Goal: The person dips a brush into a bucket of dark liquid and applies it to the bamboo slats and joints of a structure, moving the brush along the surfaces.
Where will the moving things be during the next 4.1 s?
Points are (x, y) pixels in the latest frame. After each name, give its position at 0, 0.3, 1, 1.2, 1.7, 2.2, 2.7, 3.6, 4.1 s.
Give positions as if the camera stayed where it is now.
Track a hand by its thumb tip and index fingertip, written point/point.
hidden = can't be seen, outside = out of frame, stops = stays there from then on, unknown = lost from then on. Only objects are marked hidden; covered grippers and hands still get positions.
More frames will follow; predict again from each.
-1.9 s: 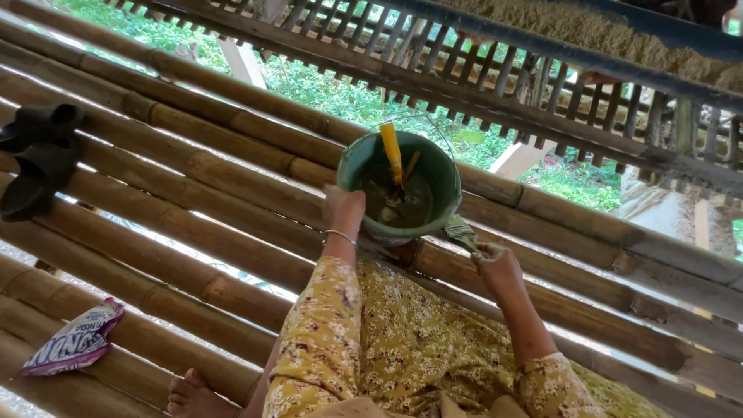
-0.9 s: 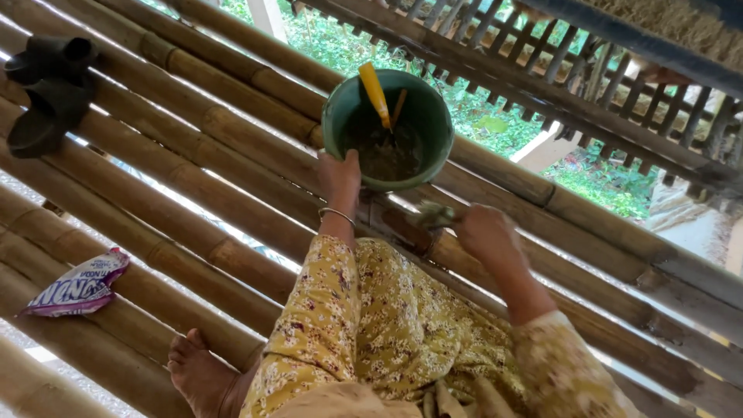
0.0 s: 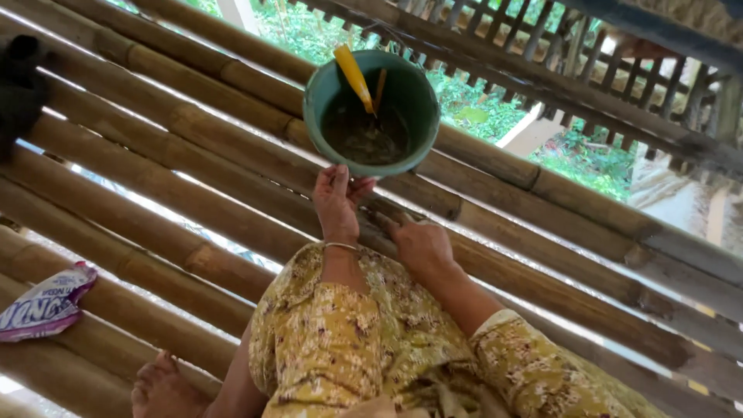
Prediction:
paintbrush with red-tipped handle: (389, 218) (407, 230) (400, 223) (434, 220) (409, 193) (429, 190) (397, 192) (418, 188) (432, 198)
left hand: (343, 166)/(343, 170) (345, 158)/(347, 167) (342, 159)/(340, 169) (337, 152)/(336, 162) (335, 148)/(334, 157) (337, 148)/(335, 158) (336, 148)/(334, 160) (391, 181)/(384, 162) (394, 171)/(385, 164)
right hand: (402, 239)/(393, 232) (432, 251)/(434, 254) (426, 237)/(416, 232) (451, 234)/(450, 227) (414, 199)/(419, 195) (444, 188)/(445, 189) (409, 204)/(407, 201) (427, 195)/(426, 190) (436, 198)/(441, 196)

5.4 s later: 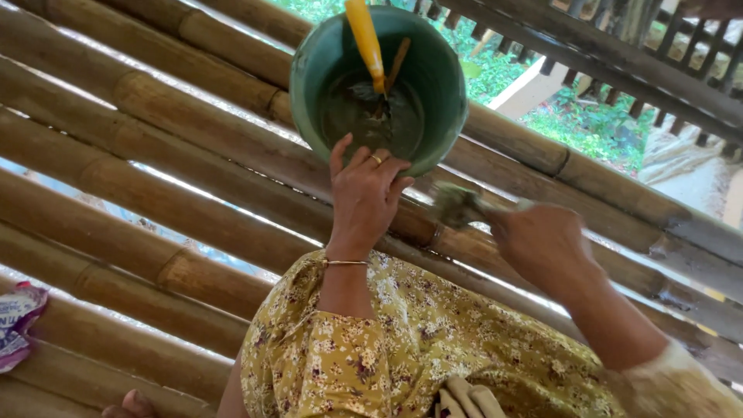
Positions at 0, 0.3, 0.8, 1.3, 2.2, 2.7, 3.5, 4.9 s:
green plastic bucket: (378, 91) (382, 93) (382, 93) (383, 95) (385, 97) (407, 105) (429, 116) (447, 125)
paintbrush with red-tipped handle: (474, 210) (485, 209) (524, 229) (543, 239) (452, 222) (495, 225) hidden (477, 262)
left hand: (416, 178)/(405, 168) (419, 179)/(409, 170) (420, 184)/(412, 170) (426, 183)/(416, 170) (428, 189)/(420, 168) (431, 193)/(430, 178) (454, 206)/(451, 192) (462, 210)/(462, 196)
right hand: (496, 232)/(490, 228) (507, 240)/(517, 239) (550, 253)/(548, 257) (568, 258)/(566, 262) (476, 232)/(474, 232) (514, 234)/(509, 227) (459, 149)/(462, 164) (500, 288)/(490, 280)

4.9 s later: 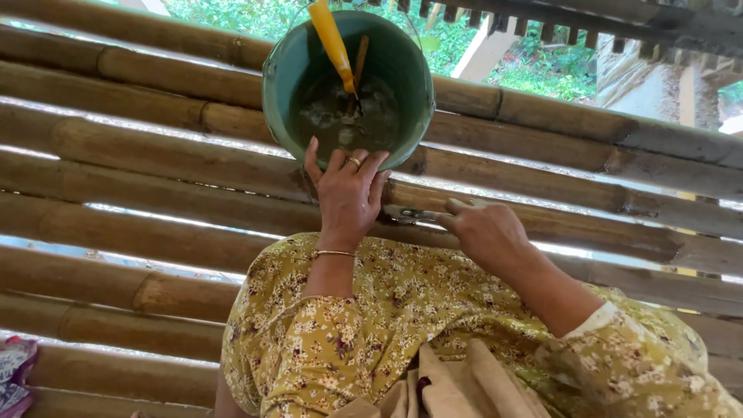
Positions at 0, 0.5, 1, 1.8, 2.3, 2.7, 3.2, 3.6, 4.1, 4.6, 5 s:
green plastic bucket: (348, 91) (349, 92) (360, 92) (407, 103) (425, 116) (425, 118) (430, 119) (433, 117) (437, 117) stops
paintbrush with red-tipped handle: (425, 216) (429, 221) (465, 220) (558, 213) (563, 230) (549, 246) (579, 230) (508, 178) (474, 173) (560, 193) (594, 202)
left hand: (388, 168)/(384, 155) (390, 169)/(386, 156) (396, 171)/(393, 159) (436, 179)/(437, 166) (459, 190)/(455, 176) (464, 186)/(450, 174) (475, 191)/(459, 181) (478, 187)/(463, 180) (479, 184)/(466, 179) (477, 182)/(462, 176) (477, 183)/(460, 181)
right hand: (450, 235)/(442, 229) (465, 237)/(440, 231) (488, 241)/(489, 238) (575, 220)/(567, 217) (540, 250)/(546, 249) (586, 284)/(584, 283) (591, 264)/(596, 272) (530, 199)/(523, 202) (494, 193)/(492, 195) (587, 211)/(569, 200) (617, 229)/(611, 243)

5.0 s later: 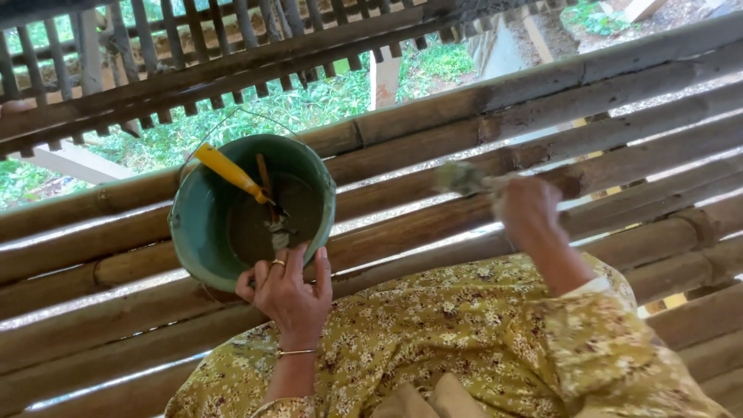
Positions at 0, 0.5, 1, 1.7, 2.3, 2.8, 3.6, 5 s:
green plastic bucket: (252, 212) (257, 211) (279, 202) (371, 174) (375, 174) (378, 172) (385, 173) (394, 165)
paintbrush with red-tipped handle: (476, 182) (470, 186) (477, 189) (410, 157) (442, 164) (575, 141) (516, 163) (485, 149)
left hand: (318, 248)/(308, 249) (329, 247)/(304, 245) (316, 249)/(322, 243) (403, 233)/(406, 227) (402, 200)/(393, 206) (412, 230)/(420, 209) (432, 232)/(431, 212) (477, 182)/(445, 203)
right hand: (507, 197)/(508, 212) (498, 201)/(481, 186) (504, 208)/(486, 196) (409, 157)/(415, 154) (446, 172)/(439, 168) (583, 137)/(582, 137) (508, 177)/(507, 169) (485, 154)/(482, 155)

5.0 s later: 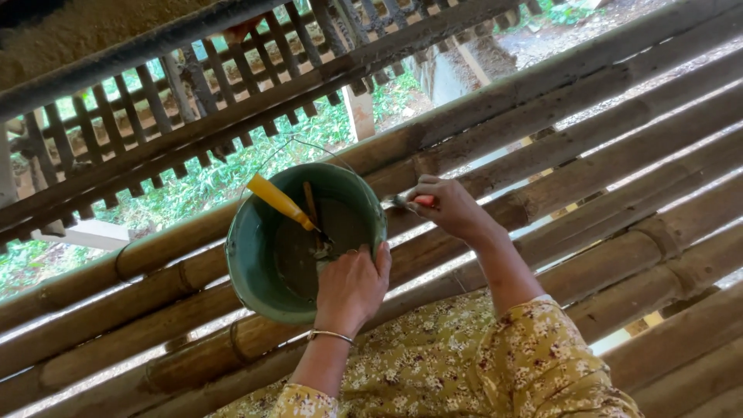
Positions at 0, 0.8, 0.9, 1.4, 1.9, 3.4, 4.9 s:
green plastic bucket: (305, 242) (304, 243) (305, 243) (308, 244) (309, 244) (301, 246) (252, 263)
paintbrush with red-tipped handle: (410, 202) (421, 234) (442, 212) (442, 182) (409, 201) (426, 193) (404, 215)
left hand: (390, 249)/(371, 268) (389, 249)/(370, 269) (388, 249)/(372, 268) (391, 249)/(373, 268) (366, 270)/(373, 253) (355, 282)/(360, 259) (285, 305)/(298, 291)
right hand: (410, 208)/(409, 207) (426, 241)/(426, 235) (445, 221)/(446, 220) (443, 190)/(443, 191) (408, 208)/(406, 204) (427, 198)/(429, 204) (416, 200)/(415, 217)

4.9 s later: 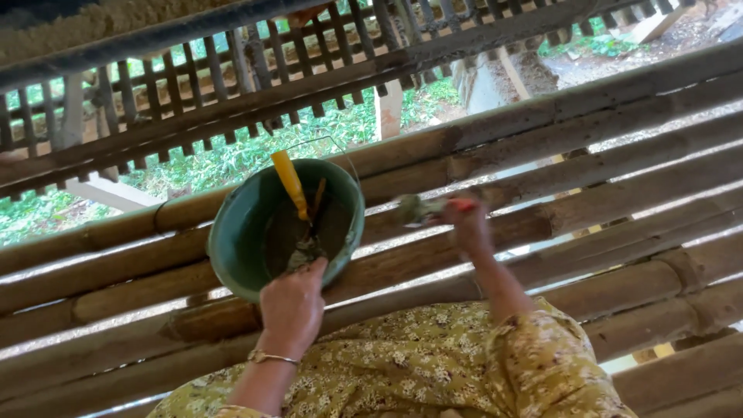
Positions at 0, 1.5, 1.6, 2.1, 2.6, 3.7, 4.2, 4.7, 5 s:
green plastic bucket: (287, 230) (244, 243) (243, 243) (243, 246) (240, 245) (203, 269) (198, 273) (205, 273) (196, 275)
paintbrush with red-tipped handle: (433, 209) (378, 163) (334, 176) (423, 147) (457, 164) (253, 241) (268, 235) (265, 250) (262, 251)
left hand: (312, 274)/(325, 264) (264, 305)/(277, 282) (262, 305)/(276, 282) (261, 306)/(278, 287) (266, 305)/(277, 279) (246, 304)/(235, 291) (220, 294)/(209, 282) (215, 296)/(214, 284) (249, 309)/(223, 307)
right hand: (446, 197)/(443, 213) (388, 171)/(383, 165) (346, 186)/(340, 180) (432, 149)/(428, 144) (461, 167)/(460, 160) (255, 244)/(254, 230) (261, 237)/(270, 234) (262, 254)/(271, 245) (260, 248)/(264, 249)

